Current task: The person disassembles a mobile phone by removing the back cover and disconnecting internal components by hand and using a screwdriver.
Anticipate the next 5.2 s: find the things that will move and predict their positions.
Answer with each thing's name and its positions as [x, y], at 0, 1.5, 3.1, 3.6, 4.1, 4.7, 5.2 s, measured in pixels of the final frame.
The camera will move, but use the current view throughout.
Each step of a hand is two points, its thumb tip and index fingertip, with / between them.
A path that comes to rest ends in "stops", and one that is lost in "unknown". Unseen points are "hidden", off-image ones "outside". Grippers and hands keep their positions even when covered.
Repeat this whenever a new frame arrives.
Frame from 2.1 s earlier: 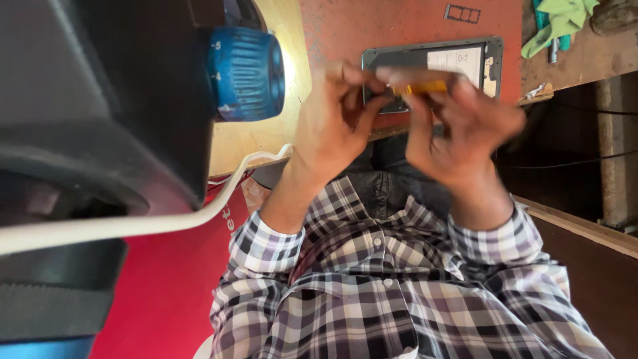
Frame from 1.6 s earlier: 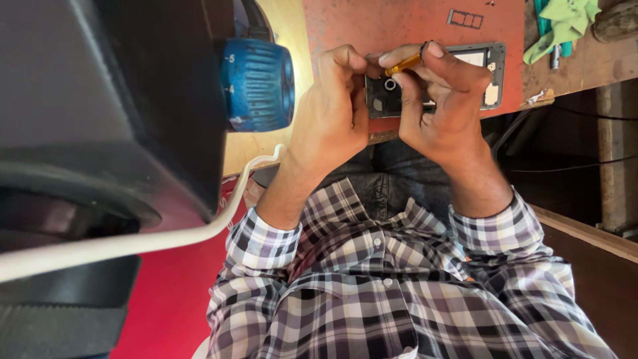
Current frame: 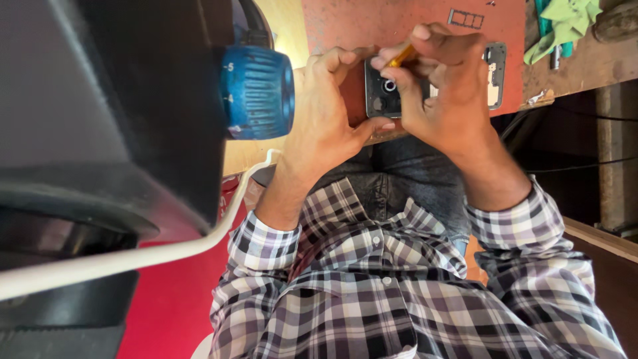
orange precision screwdriver: [401, 57] [615, 161] [593, 153] [586, 150] [561, 152] [522, 154] [473, 150]
right hand: [379, 72]/[421, 35] [603, 146]/[617, 161] [565, 163]/outside [558, 159]/outside [539, 154]/[618, 158] [482, 150]/[585, 173] [444, 151]/[530, 175]

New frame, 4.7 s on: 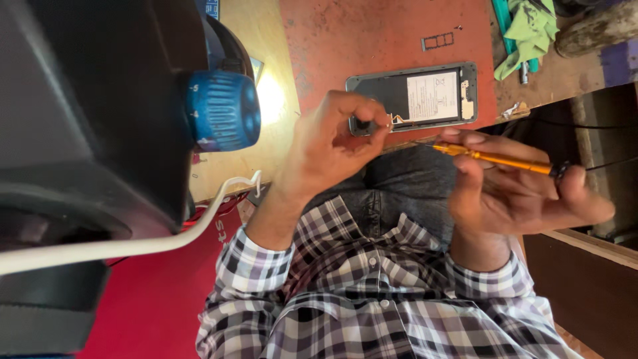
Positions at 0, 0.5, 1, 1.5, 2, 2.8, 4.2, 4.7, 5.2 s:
orange precision screwdriver: [496, 160] [452, 160] [416, 84] [407, 53] [400, 46] [394, 44] [597, 133] [593, 137] [577, 143]
left hand: [386, 127]/[365, 110] [384, 141]/[353, 126] [375, 95]/[360, 73] [354, 92]/[363, 57] [339, 92]/[344, 53] [337, 93]/[345, 53] unknown
right hand: [462, 158]/[554, 173] [426, 162]/[503, 179] [402, 99]/[449, 77] [395, 67]/[429, 36] [391, 66]/[428, 28] [371, 73]/[418, 24] [575, 124]/[601, 135] [561, 139]/[624, 147] [541, 156]/outside

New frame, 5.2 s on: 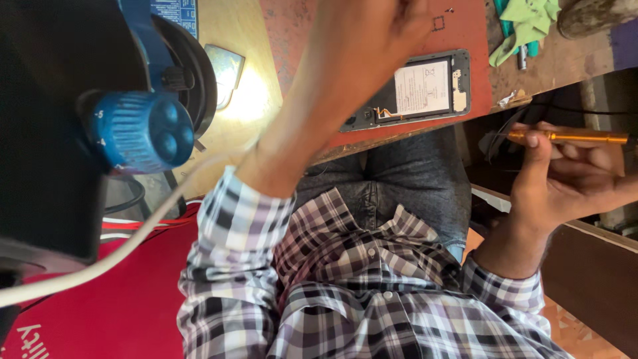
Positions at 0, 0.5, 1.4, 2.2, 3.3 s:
orange precision screwdriver: [570, 137] [508, 186] [520, 95] [507, 60] [516, 49]
left hand: [407, 21]/[391, 23] [406, 160]/[399, 145] [439, 106]/[448, 70] [443, 89]/[449, 45] [431, 126]/[422, 81]
right hand: [534, 151]/outside [465, 182]/[579, 202] [491, 95]/[560, 99] [478, 67]/[546, 49] [478, 68]/[580, 28]

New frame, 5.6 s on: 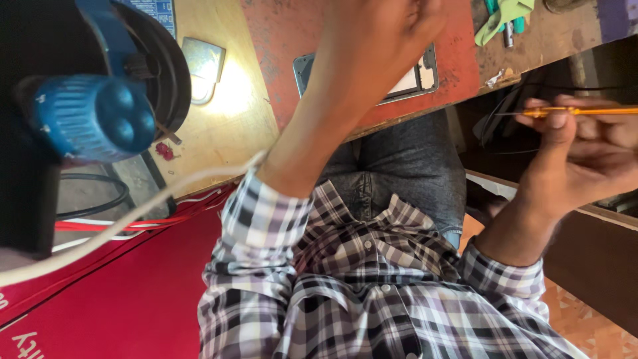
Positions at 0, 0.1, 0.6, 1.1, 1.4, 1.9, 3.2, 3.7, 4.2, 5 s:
orange precision screwdriver: [583, 112] [568, 116] [499, 153] [495, 158] [485, 146] [491, 67] [485, 55] [485, 51] [492, 59] [500, 146]
left hand: [424, 14]/[409, 20] [417, 47]/[402, 38] [408, 136]/[383, 117] [416, 146]/[385, 137] [421, 139]/[402, 125] [445, 80]/[437, 52] unknown
right hand: [562, 109]/[604, 109] [545, 115]/[622, 115] [459, 145]/[547, 173] [452, 149]/[537, 179] [453, 138]/[530, 160] [469, 72]/[535, 65] [441, 71]/[528, 47] [455, 73]/[527, 52] [459, 72]/[548, 50] [450, 136]/[542, 149]

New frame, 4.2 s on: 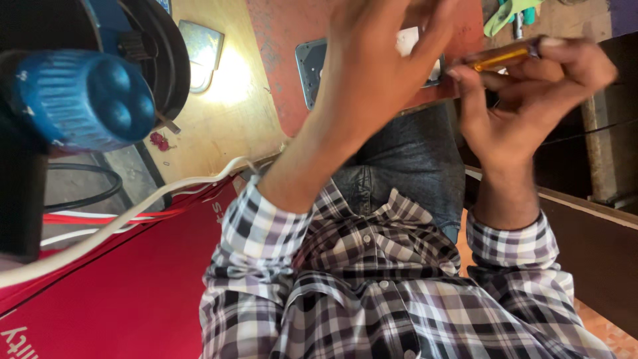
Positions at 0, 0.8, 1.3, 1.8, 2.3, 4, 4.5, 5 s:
orange precision screwdriver: [498, 59] [503, 149] [493, 135] [501, 45] [489, 70] [479, 70] [493, 61] [485, 77]
left hand: [447, 13]/outside [421, 139]/[402, 125] [424, 126]/[416, 113] [441, 78]/[436, 18] [411, 90]/[429, 44] unknown
right hand: [463, 71]/[556, 51] [453, 138]/[547, 154] [459, 130]/[545, 137] [472, 53]/[550, 31] [467, 78]/[535, 61] [454, 83]/[518, 61] [459, 77]/[527, 47] [469, 87]/[540, 70]

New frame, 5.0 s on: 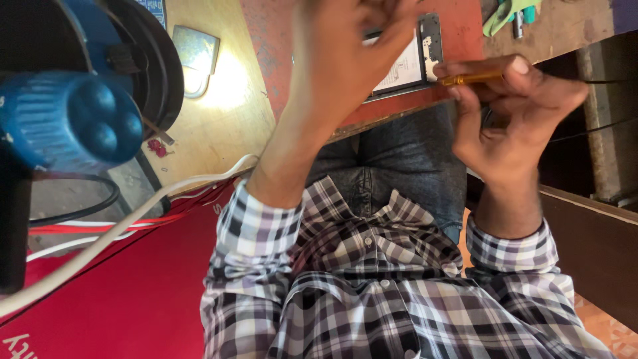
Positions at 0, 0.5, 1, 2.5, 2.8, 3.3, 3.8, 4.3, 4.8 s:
orange precision screwdriver: [474, 78] [476, 134] [438, 157] [329, 109] [316, 76] [292, 45] [287, 44] [281, 23] [280, 31]
right hand: [458, 87]/[528, 71] [445, 123]/[544, 134] [412, 153]/[497, 158] [329, 113]/[348, 101] [316, 81]/[323, 53] [294, 55]/[297, 11] [290, 53]/[296, 12] [273, 46]/outside [285, 55]/[295, 8]

